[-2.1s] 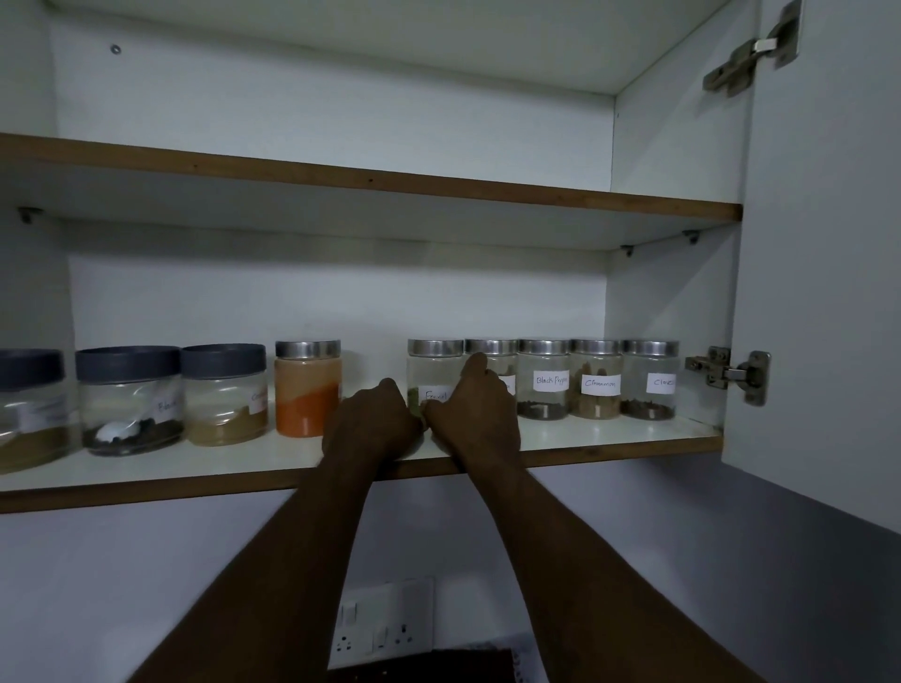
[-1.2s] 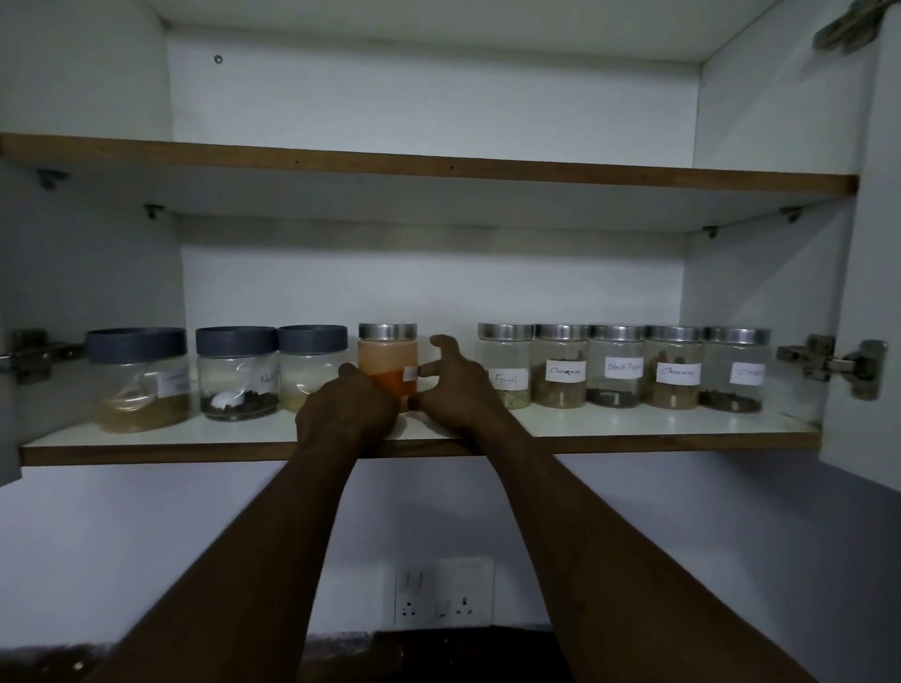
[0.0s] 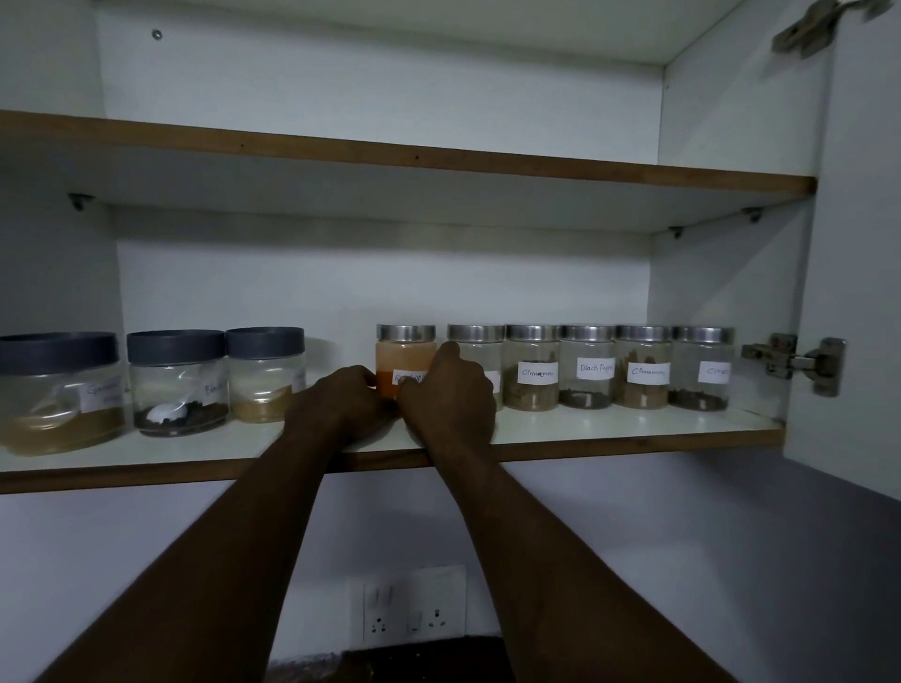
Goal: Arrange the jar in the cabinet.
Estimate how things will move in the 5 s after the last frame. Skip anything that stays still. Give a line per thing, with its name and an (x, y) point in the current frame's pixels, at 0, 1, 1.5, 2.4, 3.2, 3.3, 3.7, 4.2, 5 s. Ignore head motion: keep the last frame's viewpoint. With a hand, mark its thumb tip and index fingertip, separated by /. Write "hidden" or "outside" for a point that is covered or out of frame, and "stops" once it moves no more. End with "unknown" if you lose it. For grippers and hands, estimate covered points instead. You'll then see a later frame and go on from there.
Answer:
grey-lidded coriander powder jar: (266, 373) (266, 373) (270, 372) (309, 374) (338, 372) (336, 371) (346, 369) (330, 371) (343, 372)
left hand: (402, 399)/(377, 387) (360, 405)/(346, 403) (272, 418)/(248, 420) (317, 408)/(271, 386) (318, 410)/(307, 384) (323, 410)/(299, 381) (354, 403)/(302, 354) (339, 407)/(316, 372) (347, 404)/(329, 364)
right hand: (408, 376)/(444, 353) (370, 391)/(394, 385) (289, 414)/(309, 366) (309, 393)/(348, 355) (340, 394)/(362, 377) (339, 395)/(360, 376) (338, 399)/(360, 368) (333, 393)/(372, 349) (335, 390)/(373, 345)

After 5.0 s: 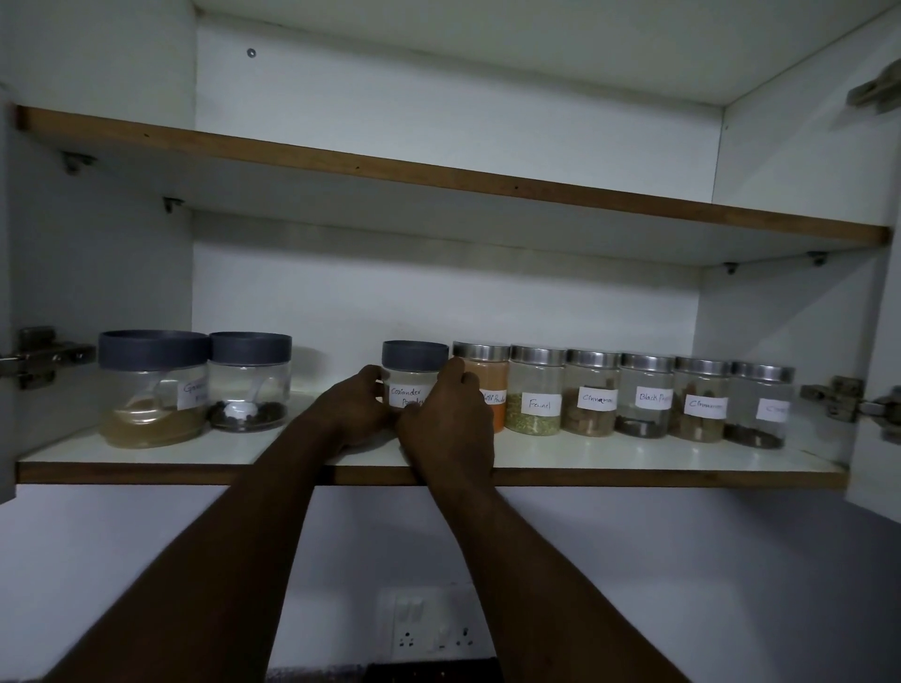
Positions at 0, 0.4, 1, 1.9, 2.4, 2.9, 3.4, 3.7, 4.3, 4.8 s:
grey-lidded garam masala jar: (153, 389) (153, 389) (153, 389) (153, 389) (153, 389) (153, 389) (153, 389) (153, 389) (148, 375) (195, 379)
grey-lidded black pepper jar: (251, 382) (251, 382) (251, 382) (268, 382) (288, 383) (326, 382) (346, 382) stops
left hand: (414, 416)/(393, 375) (412, 420)/(394, 372) (319, 423)/(276, 432) (280, 420)/(233, 398) (289, 414)/(250, 396) (318, 423)/(288, 392) (334, 420)/(321, 386) (335, 422)/(314, 382) (144, 436)/(106, 406) (175, 415)/(152, 398)
right hand: (410, 403)/(446, 361) (410, 402)/(446, 363) (362, 424)/(378, 422) (290, 411)/(335, 357) (283, 412)/(325, 366) (306, 421)/(354, 382) (319, 412)/(358, 391) (319, 409)/(368, 380) (227, 436)/(242, 400) (161, 409)/(214, 366)

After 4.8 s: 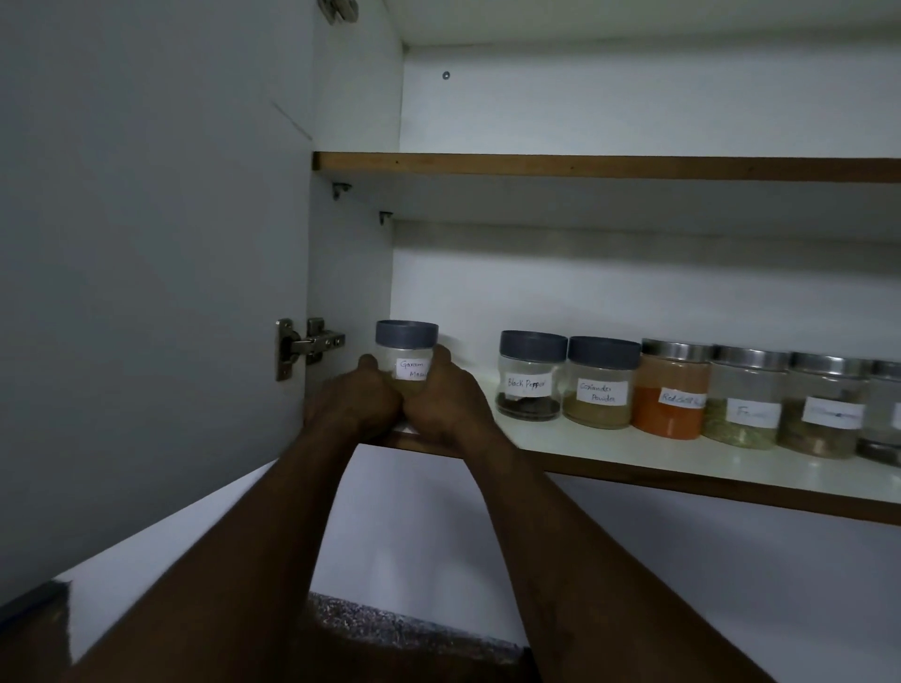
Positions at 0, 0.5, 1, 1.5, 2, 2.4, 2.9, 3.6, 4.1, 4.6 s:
grey-lidded garam masala jar: (405, 365) (444, 369) (460, 369) (458, 372) (455, 369) (455, 369) (455, 369) hidden hidden hidden
left hand: (396, 393)/(377, 378) (405, 419)/(409, 411) (412, 415)/(418, 394) (399, 396)/(410, 377) (397, 405)/(418, 416) (554, 439)/(585, 442) (889, 490)/(890, 484) outside outside outside
right hand: (392, 388)/(424, 354) (423, 410)/(458, 364) (427, 407)/(465, 368) (433, 408)/(471, 371) (444, 459)/(469, 424) (576, 501)/(598, 440) outside outside outside outside

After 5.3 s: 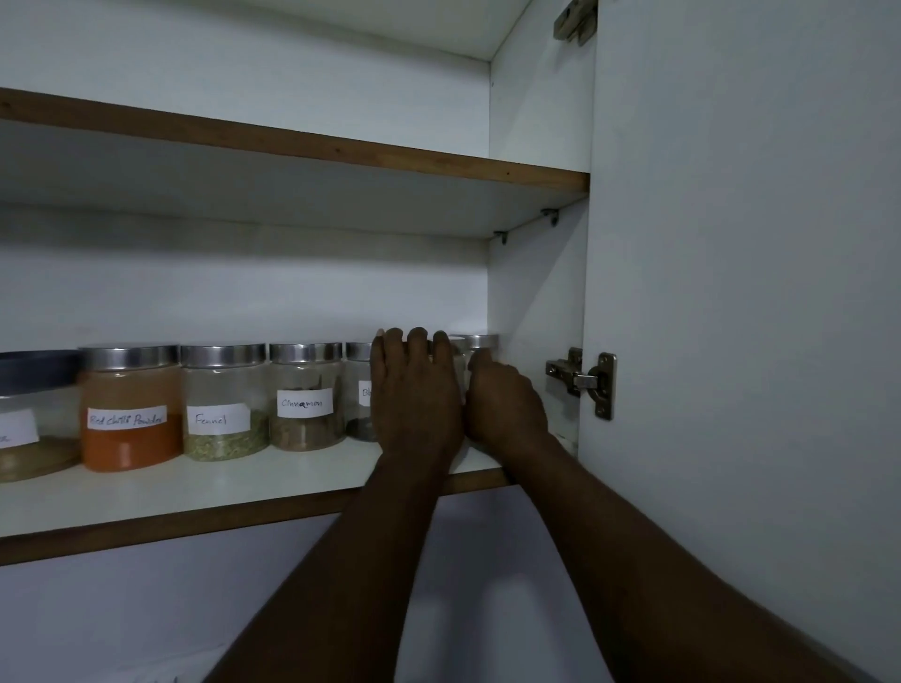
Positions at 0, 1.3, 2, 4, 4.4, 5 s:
steel-lidded cinnamon jar: (307, 396) (307, 396) (307, 396) (307, 396) (307, 396) (283, 386)
steel-lidded black pepper jar: (362, 391) (374, 389) (367, 380) stops
steel-lidded cinnamon stick jar: (449, 370) (447, 374) (431, 375) stops
left hand: (454, 371)/(438, 327) (454, 383)/(436, 331) (424, 391)/(432, 332) (380, 425)/(362, 411) (375, 428)/(362, 422) (290, 432)/(268, 423)
right hand: (464, 397)/(476, 361) (454, 410)/(442, 401) (444, 424)/(442, 401) (385, 422)/(386, 388) (386, 423)/(386, 390) (299, 434)/(318, 407)

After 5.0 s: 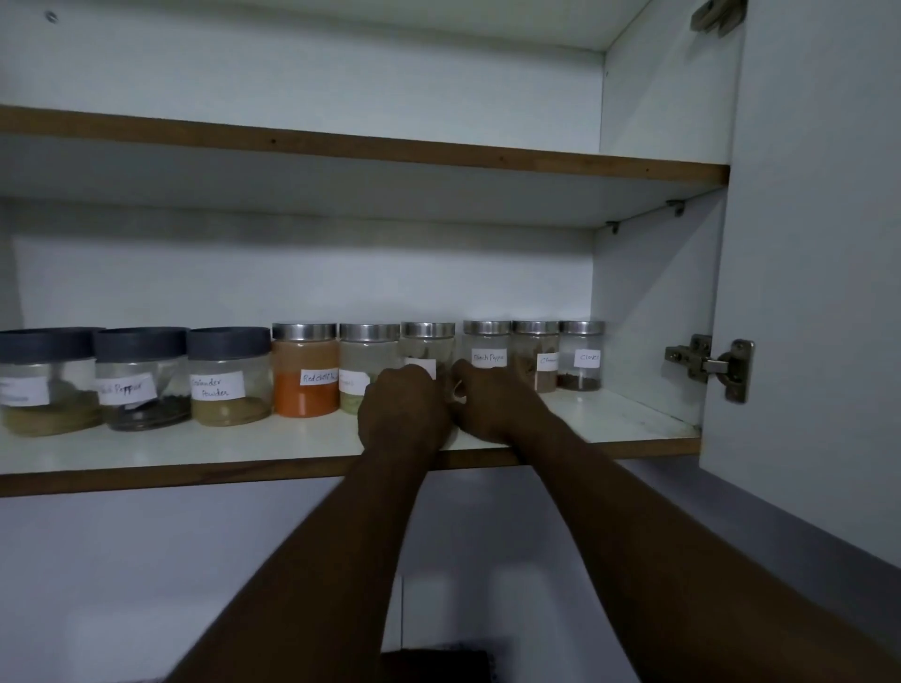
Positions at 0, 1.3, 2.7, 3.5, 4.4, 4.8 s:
steel-lidded red chilli powder jar: (306, 369) (306, 369) (296, 357) (282, 355) stops
steel-lidded fennel jar: (367, 366) (367, 366) (367, 366) (365, 362) (385, 356) (383, 355)
left hand: (435, 399)/(414, 391) (449, 406)/(439, 392) (332, 404)/(322, 402) (344, 396)/(334, 394) (373, 408)/(370, 389) (373, 411)/(371, 388)
right hand: (441, 401)/(451, 380) (451, 401)/(438, 376) (387, 411)/(394, 386) (342, 407)/(382, 353) (369, 404)/(401, 350) (370, 403)/(402, 351)

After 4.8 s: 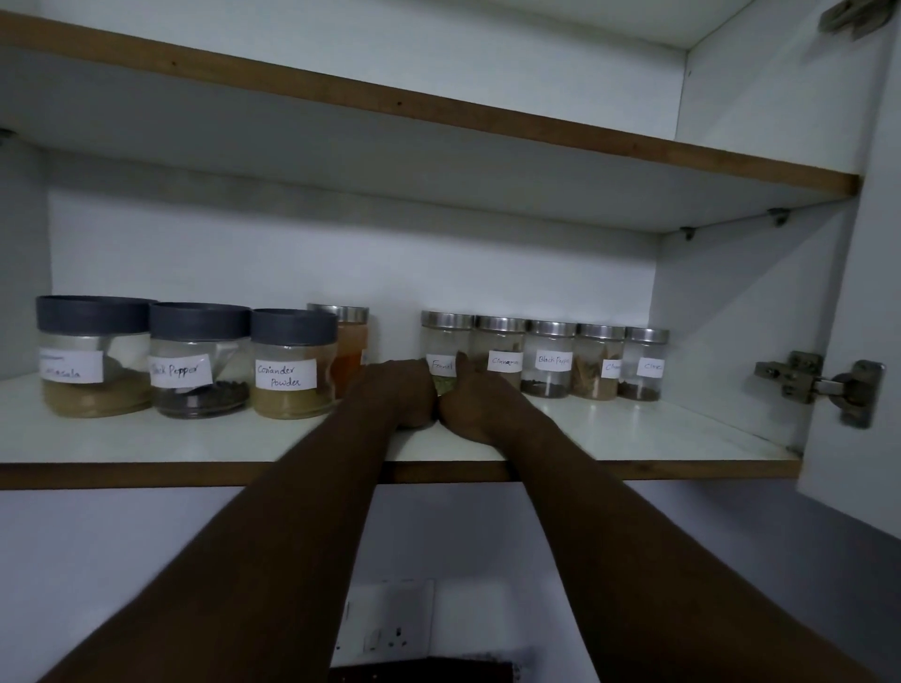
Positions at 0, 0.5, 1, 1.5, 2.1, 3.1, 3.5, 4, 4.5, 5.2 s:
grey-lidded coriander powder jar: (293, 363) (293, 363) (293, 363) (293, 363) (293, 363) (293, 363) (293, 363) (293, 363) (254, 357) (321, 355)
steel-lidded red chilli powder jar: (346, 346) (346, 346) (333, 347) (352, 352) (360, 352) (368, 350) (388, 349) stops
left hand: (435, 411)/(428, 386) (383, 401)/(372, 387) (364, 391)/(346, 385) (356, 404)/(339, 385) (361, 386)/(348, 378) (369, 399)/(355, 371) (377, 400)/(362, 361) (342, 398)/(327, 392) (242, 392)/(222, 382) (305, 399)/(278, 374)
right hand: (436, 402)/(465, 349) (413, 404)/(426, 387) (354, 394)/(377, 348) (359, 383)/(399, 332) (358, 380)/(392, 341) (360, 387)/(377, 363) (371, 379)/(396, 354) (351, 393)/(344, 391) (253, 419)/(302, 328) (295, 394)/(354, 348)

